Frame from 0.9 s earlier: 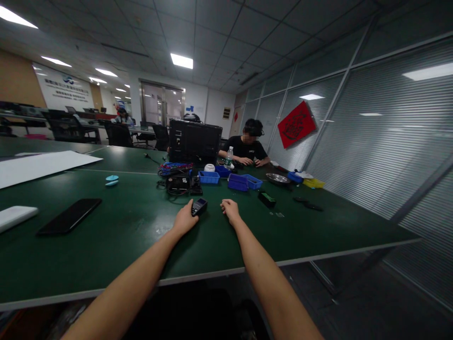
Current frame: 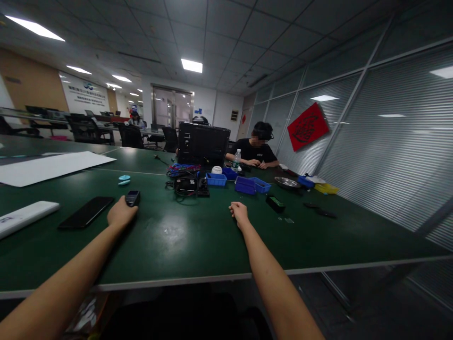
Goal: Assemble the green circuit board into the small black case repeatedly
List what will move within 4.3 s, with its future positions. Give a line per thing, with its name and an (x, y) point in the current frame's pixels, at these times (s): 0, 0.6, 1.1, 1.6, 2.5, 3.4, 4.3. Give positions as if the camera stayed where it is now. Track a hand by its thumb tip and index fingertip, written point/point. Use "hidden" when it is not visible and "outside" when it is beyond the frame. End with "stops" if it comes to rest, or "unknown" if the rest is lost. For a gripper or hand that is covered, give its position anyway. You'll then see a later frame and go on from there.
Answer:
small black case: (133, 197) (209, 210) (227, 202) (247, 201) (238, 202) (225, 201) (212, 213)
left hand: (138, 206)/(130, 202) (205, 219)/(200, 202) (195, 213)/(191, 199) (195, 213)/(192, 200) (196, 214)/(192, 200) (196, 214)/(193, 201) (209, 217)/(200, 200)
right hand: (232, 206)/(230, 204) (226, 202)/(226, 201) (229, 210)/(234, 200) (245, 206)/(255, 201) (236, 207)/(245, 200) (235, 198)/(231, 201) (216, 214)/(216, 207)

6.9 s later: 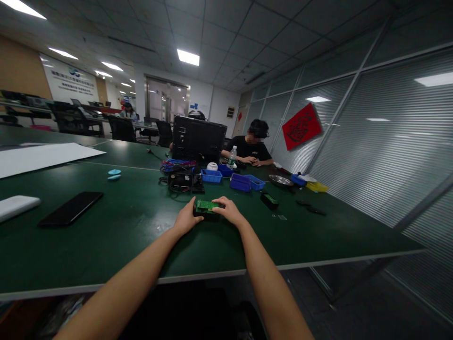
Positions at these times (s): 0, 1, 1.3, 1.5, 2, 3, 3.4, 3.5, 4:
small black case: (206, 213) (227, 204) (224, 203) (220, 202) (215, 202) (211, 204) stops
green circuit board: (207, 206) (228, 199) (225, 200) (222, 201) hidden hidden hidden hidden hidden
left hand: (202, 218)/(194, 197) (199, 215)/(194, 197) (199, 215)/(194, 197) (199, 215)/(194, 198) (199, 215)/(195, 198) (201, 215)/(200, 199) (204, 217)/(206, 203) stops
right hand: (213, 210)/(211, 202) (231, 200)/(234, 202) (227, 205)/(231, 201) (223, 208)/(227, 199) (217, 211)/(220, 202) (216, 203)/(215, 200) stops

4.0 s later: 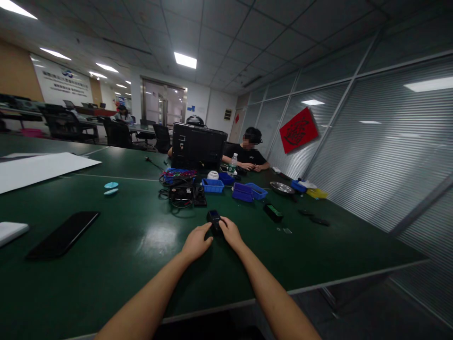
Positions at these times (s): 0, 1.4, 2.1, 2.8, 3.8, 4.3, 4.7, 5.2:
small black case: (214, 222) (142, 218) (146, 218) (217, 222) (243, 215) (232, 215) (230, 211) (211, 231)
left hand: (211, 238)/(213, 223) (148, 227)/(135, 216) (153, 224)/(144, 217) (200, 226)/(193, 214) (200, 226)/(196, 217) (200, 226)/(197, 216) (201, 226)/(198, 217) (205, 222)/(204, 214)
right hand: (221, 221)/(218, 217) (225, 222)/(222, 221) (227, 220)/(224, 219) (217, 227)/(223, 214) (241, 221)/(248, 219) (230, 223)/(238, 218) (230, 217)/(237, 214) (217, 223)/(213, 234)

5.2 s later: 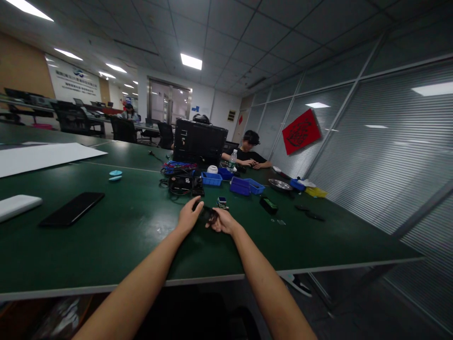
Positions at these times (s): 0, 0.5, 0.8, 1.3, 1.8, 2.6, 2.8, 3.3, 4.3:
small black case: (206, 213) (208, 216) (209, 218) (210, 219) (207, 219) (205, 216) (206, 216) (206, 215) (219, 208)
green circuit board: (222, 203) (222, 205) (223, 204) (229, 204) (227, 204) (207, 206) (208, 207) (206, 211) (220, 205)
left hand: (201, 204)/(200, 198) (206, 212)/(201, 203) (207, 212)/(204, 208) (210, 222)/(205, 204) (201, 224)/(200, 201) (200, 221)/(200, 209) (200, 221)/(199, 208) (198, 219)/(197, 205) (197, 217)/(196, 203)
right hand: (212, 208)/(209, 217) (223, 205)/(227, 203) (223, 208)/(226, 207) (228, 207)/(231, 206) (226, 208)/(234, 205) (214, 211)/(213, 203) (215, 212)/(214, 204) (212, 215)/(213, 205) (222, 211)/(226, 207)

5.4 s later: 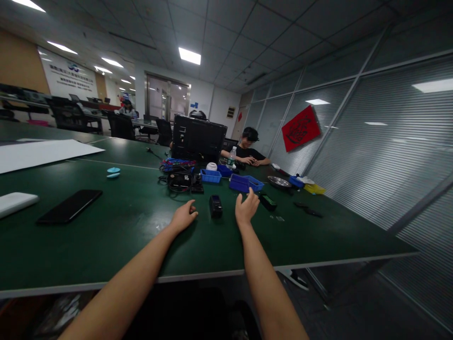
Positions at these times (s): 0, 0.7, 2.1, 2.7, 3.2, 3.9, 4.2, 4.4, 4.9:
small black case: (216, 206) (195, 206) (122, 193) (198, 203) (217, 203) (236, 200) (229, 191) (214, 204) (210, 206)
left hand: (196, 213)/(195, 201) (202, 215)/(198, 199) (130, 198)/(119, 191) (201, 214)/(199, 196) (196, 212)/(196, 199) (196, 211)/(195, 199) (195, 210)/(195, 199) (196, 209)/(196, 199) (199, 210)/(198, 200)
right hand: (239, 195)/(244, 189) (208, 206)/(206, 206) (226, 199)/(224, 199) (224, 198)/(222, 199) (219, 207)/(224, 202) (235, 203)/(243, 201) (232, 193)/(230, 195) (220, 200)/(214, 208) (209, 209)/(211, 201)

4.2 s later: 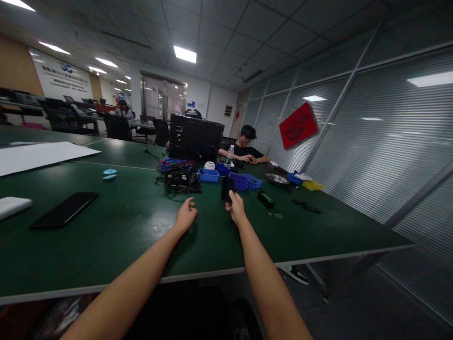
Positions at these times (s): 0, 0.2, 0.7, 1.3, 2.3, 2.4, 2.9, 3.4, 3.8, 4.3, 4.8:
small black case: (227, 189) (212, 203) (208, 205) (206, 212) (205, 211) (205, 212) (206, 213) (207, 213) (207, 213) (215, 205) (227, 201)
green circuit board: hidden (234, 200) (234, 200) (233, 198) (216, 203) (217, 203) (218, 193) (209, 203) (207, 207) (215, 201) (227, 198)
left hand: (193, 210)/(193, 198) (194, 208)/(194, 198) (197, 210)/(196, 199) (203, 210)/(198, 200) (204, 210)/(198, 201) (204, 211)/(198, 201) (201, 218)/(199, 204) (202, 217)/(199, 203) (201, 217)/(199, 202) (199, 215)/(196, 200) (199, 214)/(196, 199)
right hand: (230, 191)/(228, 193) (218, 199)/(213, 207) (207, 208)/(209, 200) (235, 200)/(239, 203) (218, 209)/(221, 197) (219, 209)/(221, 198) (222, 201)/(223, 195) (216, 208)/(216, 200) (214, 209)/(214, 202) (217, 208)/(221, 204) (229, 201)/(233, 202)

